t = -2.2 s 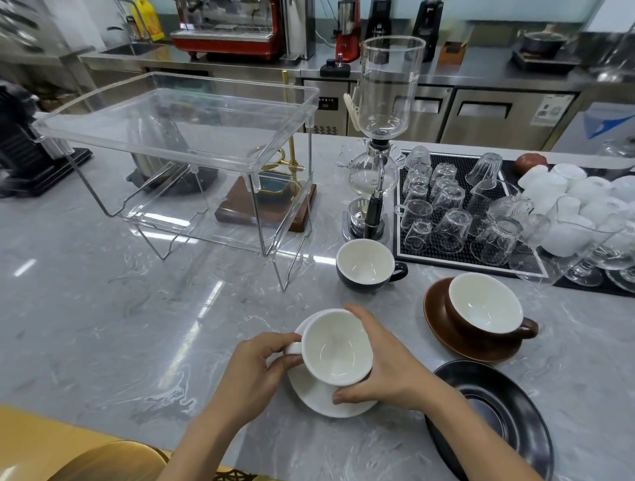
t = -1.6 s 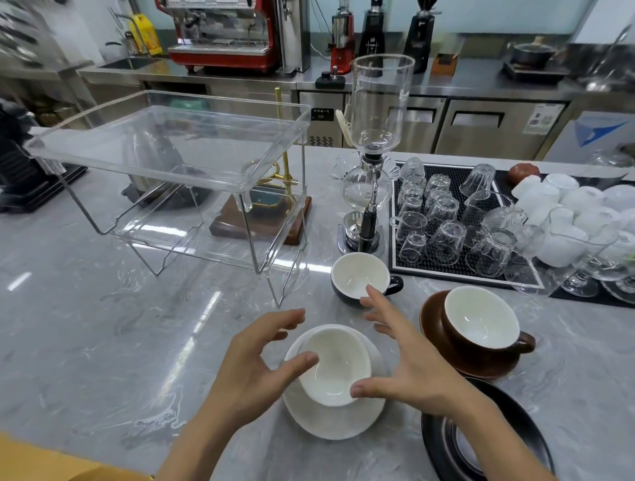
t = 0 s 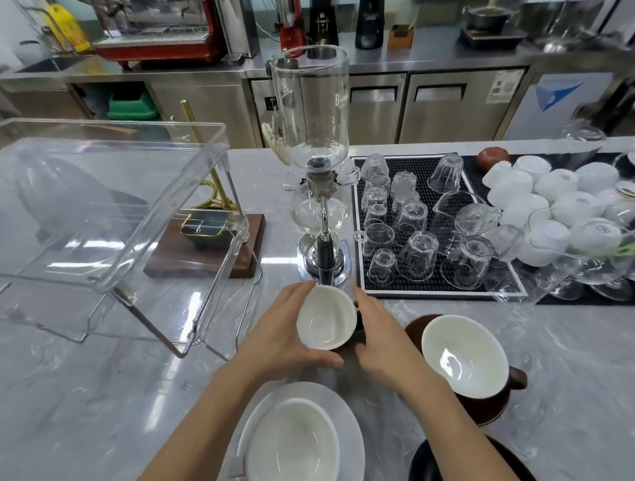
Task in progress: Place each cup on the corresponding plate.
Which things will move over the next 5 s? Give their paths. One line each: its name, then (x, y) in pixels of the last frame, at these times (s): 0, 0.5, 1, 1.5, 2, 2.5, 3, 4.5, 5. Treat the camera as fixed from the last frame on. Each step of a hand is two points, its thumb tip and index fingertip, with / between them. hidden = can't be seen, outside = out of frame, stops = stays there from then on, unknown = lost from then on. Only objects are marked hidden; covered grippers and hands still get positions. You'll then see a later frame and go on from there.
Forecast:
black cup with white inside: (326, 317) (329, 319) (326, 322) (358, 367) (422, 425) outside outside outside outside
left hand: (343, 364)/(317, 278) (344, 363)/(324, 285) (348, 369)/(329, 285) (388, 444)/(355, 311) outside/(430, 369) outside/(507, 442) outside outside/(491, 445) outside/(422, 455)
right hand: (356, 343)/(346, 292) (370, 331)/(351, 323) (373, 335)/(352, 321) (403, 390)/(392, 371) (467, 452)/(462, 428) outside outside outside outside

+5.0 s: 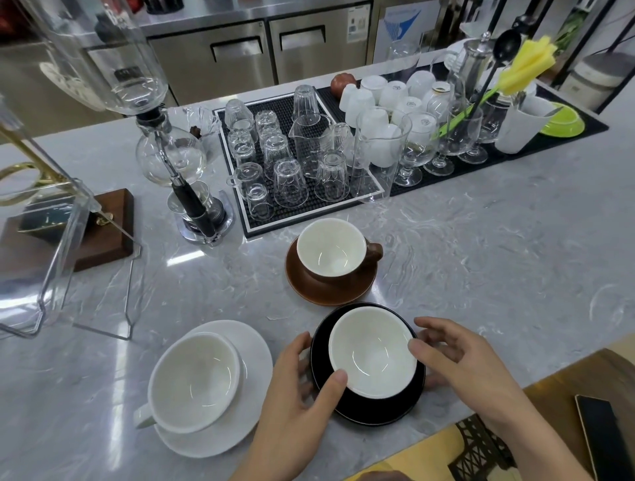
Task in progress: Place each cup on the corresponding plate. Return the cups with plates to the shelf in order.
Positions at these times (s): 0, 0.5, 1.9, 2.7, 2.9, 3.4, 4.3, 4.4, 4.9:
black cup with white inside: (372, 352) (372, 352) (247, 394) hidden hidden hidden outside outside outside
black saucer: (368, 369) (368, 367) (232, 381) hidden hidden outside outside outside outside
left hand: (345, 380)/(314, 335) (339, 359)/(321, 364) (168, 473)/(148, 428) unknown
right hand: (417, 349)/(411, 319) (408, 353)/(402, 339) (303, 388)/(302, 332) unknown

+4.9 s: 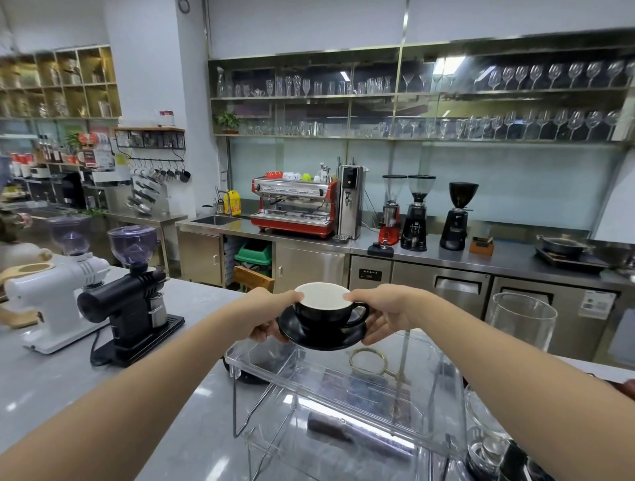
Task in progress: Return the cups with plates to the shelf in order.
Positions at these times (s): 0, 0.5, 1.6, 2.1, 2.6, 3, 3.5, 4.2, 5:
left hand: (299, 294)/(280, 322) (298, 291)/(277, 317) (348, 315)/(328, 313) (438, 409)/(420, 353) outside outside outside outside outside
right hand: (344, 301)/(354, 310) (342, 296)/(352, 310) (382, 318)/(398, 327) (451, 383)/(455, 335) outside/(556, 468) outside outside outside outside

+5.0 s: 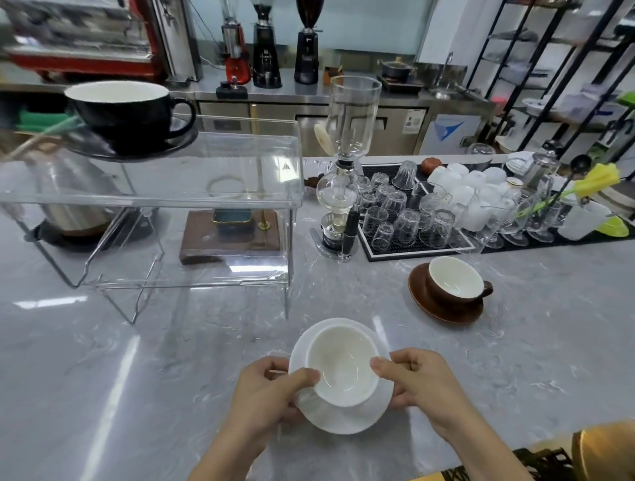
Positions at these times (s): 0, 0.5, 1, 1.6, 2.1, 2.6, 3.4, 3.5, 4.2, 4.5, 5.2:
white cup: (342, 365) (240, 371) (160, 368) (136, 273) (169, 223) (188, 208) (198, 213) (199, 213) (195, 217) stops
white saucer: (340, 379) (252, 370) (185, 359) (164, 291) (189, 251) (201, 238) (206, 239) (206, 238) (200, 232) stops
left hand: (318, 381)/(302, 376) (223, 395)/(211, 371) (140, 394)/(135, 356) (116, 286)/(97, 273) (145, 221)/(118, 246) (161, 197)/(149, 228) (166, 204)/(156, 227) (165, 199)/(157, 224) (171, 261)/(156, 243) (197, 299)/(183, 263) (298, 363)/(274, 321)
right hand: (370, 363)/(377, 365) (285, 360)/(296, 347) (224, 353)/(238, 331) (188, 268)/(197, 273) (208, 213)/(220, 239) (218, 192)/(230, 200) (219, 193)/(243, 206) (226, 191)/(242, 204) (200, 251)/(217, 212) (202, 304)/(203, 254) (302, 357)/(310, 306)

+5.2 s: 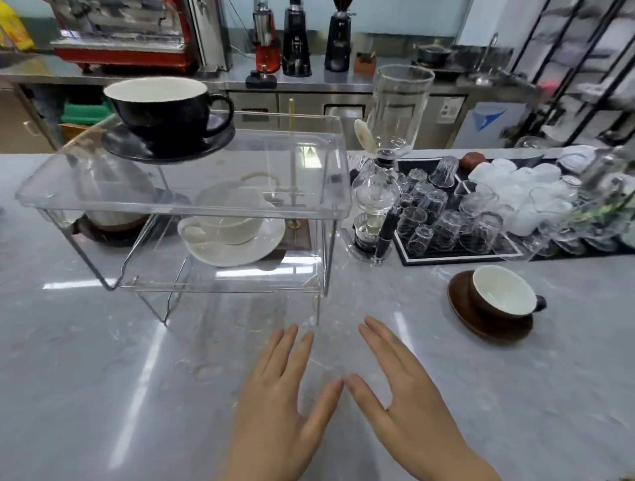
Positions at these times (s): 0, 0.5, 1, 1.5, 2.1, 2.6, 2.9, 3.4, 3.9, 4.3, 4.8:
brown cup with white inside: (502, 295) (502, 295) (502, 295) (502, 295) (502, 295) (505, 293) (504, 297) (502, 298) (459, 289) (483, 257) (469, 169)
brown saucer: (489, 308) (489, 308) (489, 308) (489, 308) (489, 308) (497, 308) (496, 311) (490, 303) (444, 284) (459, 248) (442, 166)
left hand: (338, 384)/(312, 334) (423, 373)/(389, 329) (503, 345)/(456, 304) (525, 306)/(477, 274) (499, 294)/(454, 276) (496, 297)/(463, 293) (497, 302)/(469, 298) (497, 310)/(472, 289) (459, 304)/(414, 271) (474, 281)/(418, 228) (446, 213)/(371, 141)
right hand: (344, 379)/(352, 323) (437, 368)/(442, 314) (517, 338)/(518, 292) (534, 311)/(539, 276) (523, 303)/(527, 277) (534, 299)/(521, 290) (531, 301)/(519, 290) (518, 311)/(515, 285) (481, 305)/(472, 259) (500, 291)/(503, 229) (528, 213)/(505, 128)

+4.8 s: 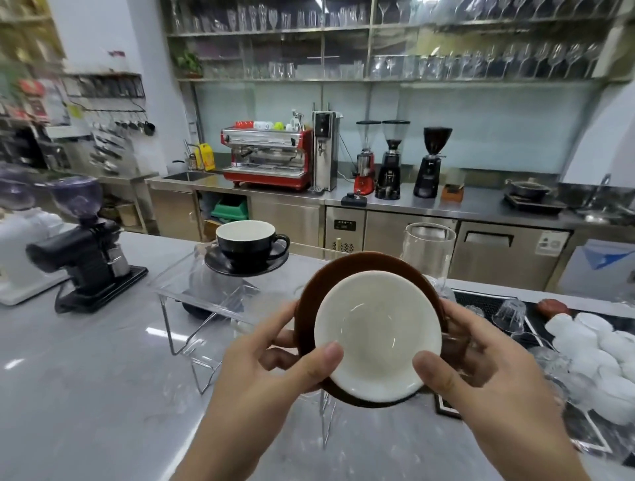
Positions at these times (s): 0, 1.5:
brown cup with white inside: (377, 335) (299, 262)
brown saucer: (369, 326) (301, 292)
left hand: (341, 365)/(319, 300) (275, 257)/(272, 285)
right hand: (410, 383)/(424, 308) (327, 256)/(323, 258)

